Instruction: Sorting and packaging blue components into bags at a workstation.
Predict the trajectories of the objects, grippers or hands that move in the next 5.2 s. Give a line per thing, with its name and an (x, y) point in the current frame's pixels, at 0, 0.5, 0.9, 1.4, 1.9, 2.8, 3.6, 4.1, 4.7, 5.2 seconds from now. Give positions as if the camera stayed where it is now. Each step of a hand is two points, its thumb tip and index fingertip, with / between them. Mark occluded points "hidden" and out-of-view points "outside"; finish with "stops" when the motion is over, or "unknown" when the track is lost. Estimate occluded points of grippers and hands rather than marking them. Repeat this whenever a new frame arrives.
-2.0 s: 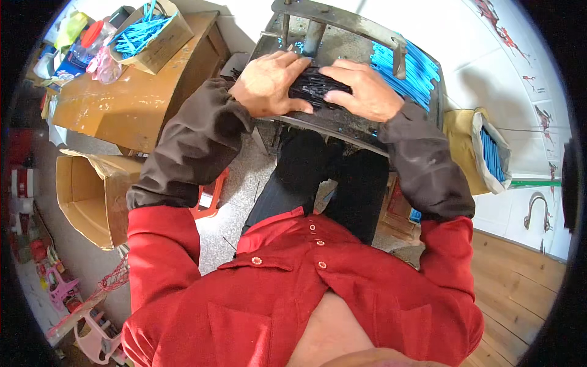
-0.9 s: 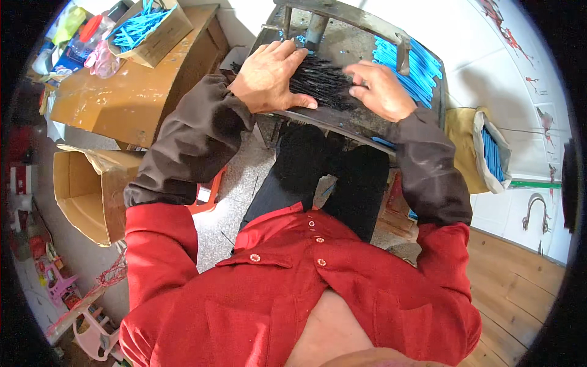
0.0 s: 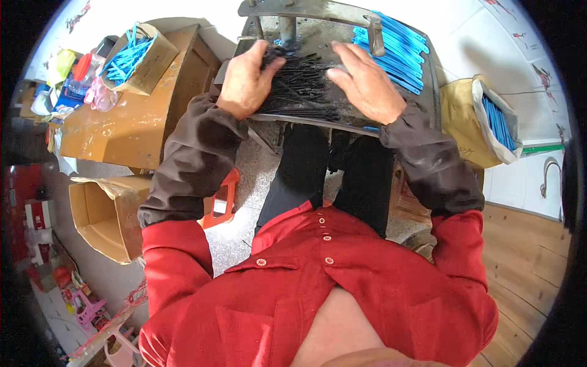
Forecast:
pile of thin black sticks: (295, 86) (268, 88) (290, 84) (257, 68) stops
handful of thin black sticks: (272, 57) (204, 24) (268, 79) (327, 35) (334, 40) (349, 40) (335, 30) (331, 40) (336, 33) (332, 33)
blue plastic strip: (371, 129) (371, 129) (371, 129) (371, 129) (371, 129) (388, 130) (375, 119) (388, 129) stops
blue plastic strip: hidden hidden hidden (384, 80) (395, 60) (389, 111) (385, 114) (393, 74) (384, 37) (387, 43)
left hand: (281, 61)/(274, 51) (237, 16)/(234, 13) (268, 105)/(265, 80) (345, 37)/(350, 32) (350, 43)/(356, 43) (359, 41)/(355, 34) (355, 30)/(351, 23) (352, 46)/(357, 45) (355, 41)/(358, 40) (352, 41)/(353, 37)
right hand: (330, 75)/(335, 50) (302, 100)/(293, 59) (310, 101)/(314, 86) (391, 83)/(390, 77) (396, 64)/(393, 60) (388, 122)/(392, 114) (381, 123)/(388, 119) (396, 81)/(393, 77) (385, 46)/(384, 44) (388, 47)/(389, 44)

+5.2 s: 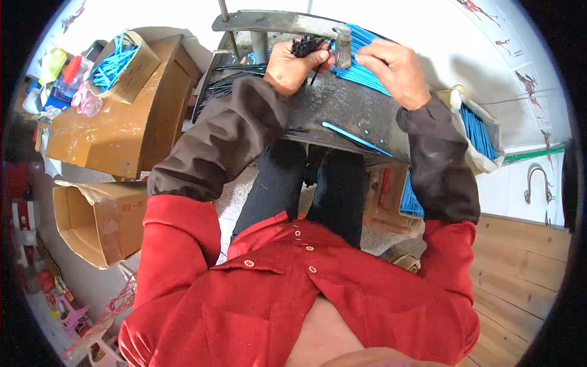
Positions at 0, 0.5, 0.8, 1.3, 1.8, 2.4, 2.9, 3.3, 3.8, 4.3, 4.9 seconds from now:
blue plastic strip: (354, 55) (353, 78) (363, 103) (363, 103) (363, 103) (363, 105) (370, 129) stops
blue plastic strip: hidden hidden (353, 83) (363, 62) (361, 70) (362, 95) (369, 139) stops
blue plastic strip: hidden hidden hidden hidden hidden hidden (362, 75) (356, 56) (353, 55) (369, 120) (369, 120)
blue plastic strip: hidden hidden hidden hidden hidden hidden hidden hidden hidden (352, 78) (351, 53)
right hand: (361, 59)/(363, 56) (365, 86)/(366, 86) (366, 89)/(366, 86) (352, 67)/(351, 68) (369, 70)/(367, 70) (367, 104)/(368, 84) (370, 80)/(365, 69) (360, 60)/(361, 57) (358, 59)/(357, 60) (368, 83)/(370, 81) (353, 64)/(353, 61)

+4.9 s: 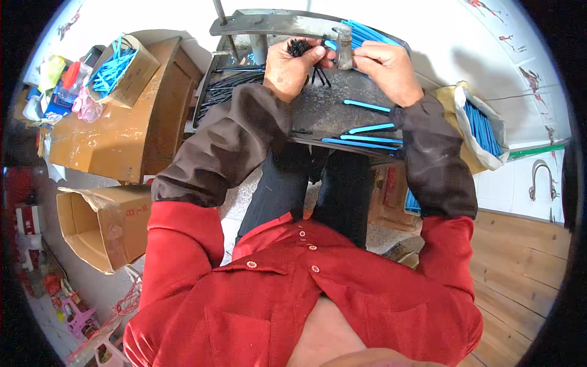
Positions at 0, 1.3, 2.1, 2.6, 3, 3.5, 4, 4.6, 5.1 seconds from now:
blue plastic strip: (352, 51) (370, 112) (370, 112) (370, 112) (370, 112) (370, 112) (370, 112) hidden hidden
left hand: (321, 51)/(324, 45) (322, 51)/(327, 48) (323, 55)/(330, 50) (327, 53)/(330, 49) (325, 50)/(331, 45) (323, 54)/(329, 47) (324, 50)/(329, 45) (323, 52)/(329, 48) (329, 53)/(334, 51)
right hand: (355, 62)/(355, 59) (366, 69)/(363, 59) (367, 82)/(369, 79) (356, 59)/(355, 57) (369, 65)/(368, 67) (373, 70)/(373, 65) (369, 63)/(370, 65) (373, 81)/(368, 72) (355, 59)/(355, 62)

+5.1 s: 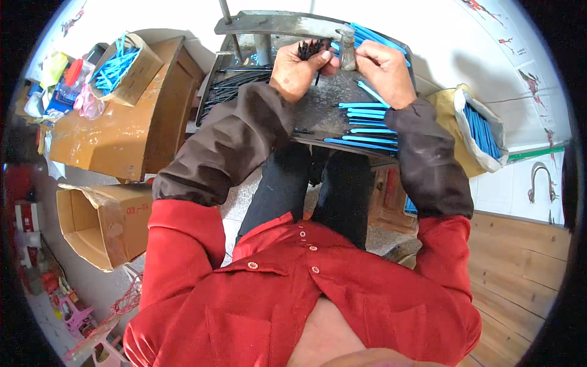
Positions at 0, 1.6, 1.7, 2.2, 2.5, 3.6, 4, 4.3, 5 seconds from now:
blue plastic strip: hidden hidden hidden hidden hidden hidden (362, 85) (356, 51) hidden
left hand: (328, 54)/(333, 52) (326, 54)/(331, 49) (326, 53)/(331, 50) (327, 54)/(333, 51) (322, 54)/(327, 51) (323, 53)/(328, 48) (324, 54)/(330, 48) (324, 54)/(329, 46) (316, 60)/(326, 59)
right hand: (354, 60)/(354, 63) (366, 71)/(365, 66) (362, 68)/(361, 66) (367, 78)/(368, 72) (368, 73)/(368, 68) (374, 70)/(370, 62) (370, 89)/(370, 83) (353, 61)/(350, 61) (368, 78)/(368, 73)

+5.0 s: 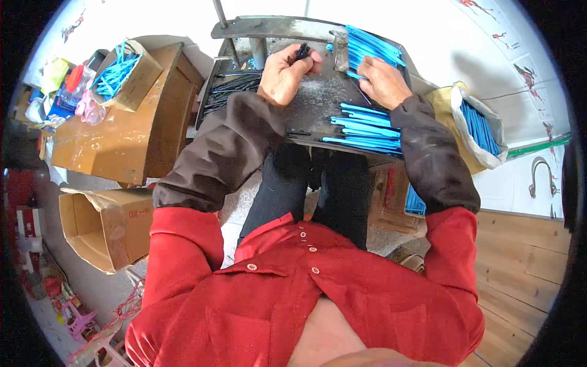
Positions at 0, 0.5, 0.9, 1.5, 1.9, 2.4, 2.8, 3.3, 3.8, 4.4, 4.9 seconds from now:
handful of thin black sticks: (303, 52) (301, 56) (307, 50) (305, 63) (286, 54) (291, 49) (303, 52) (307, 52) (299, 52) (306, 59) (306, 57)
left hand: (312, 63)/(322, 62) (317, 56)/(323, 53) (321, 55)/(324, 50) (310, 71)/(289, 69) (293, 62)/(282, 52) (309, 50)/(312, 50) (321, 57)/(322, 55) (327, 59)/(324, 57) (325, 58)/(324, 54) (319, 60)/(325, 60) (321, 57)/(328, 54)
right hand: (364, 79)/(364, 74) (363, 76)/(363, 73) (350, 62)/(352, 62) (369, 96)/(378, 98) (351, 94)/(355, 93) (365, 78)/(365, 78) (343, 62)/(339, 62) (351, 58)/(351, 59) (368, 73)/(369, 72) (371, 85)/(370, 83) (348, 64)/(348, 64)

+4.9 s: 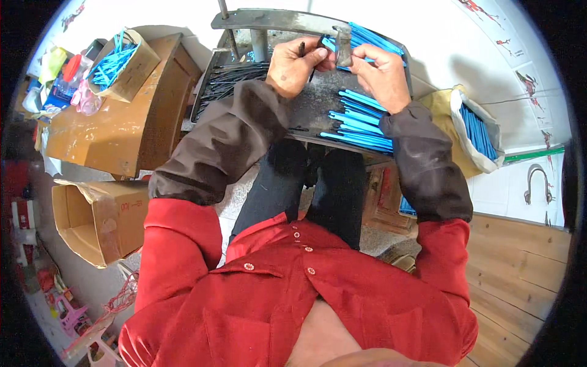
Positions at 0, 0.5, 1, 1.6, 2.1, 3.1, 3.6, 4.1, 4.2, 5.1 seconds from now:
handful of thin black sticks: (309, 51) (311, 50) (304, 50) (308, 49) (317, 48) (315, 43) (316, 58) (325, 61) (325, 62) hidden
blue plastic strip: hidden hidden hidden hidden hidden hidden hidden (364, 78) (363, 70) (357, 52)
left hand: (325, 52)/(332, 49) (325, 54)/(333, 50) (325, 55)/(330, 48) (326, 49)/(330, 47) (323, 54)/(331, 52) (324, 52)/(331, 51) (325, 53)/(328, 45) (334, 62)/(334, 59) (333, 59)/(335, 58) (322, 50)/(324, 44)
right hand: (351, 60)/(352, 61) (356, 55)/(357, 57) (367, 72)/(364, 63) (360, 60)/(362, 60) (376, 66)/(374, 58) (368, 70)/(369, 67) (353, 59)/(348, 60) (375, 78)/(374, 75) (374, 76)/(373, 72) (372, 71)/(373, 70)

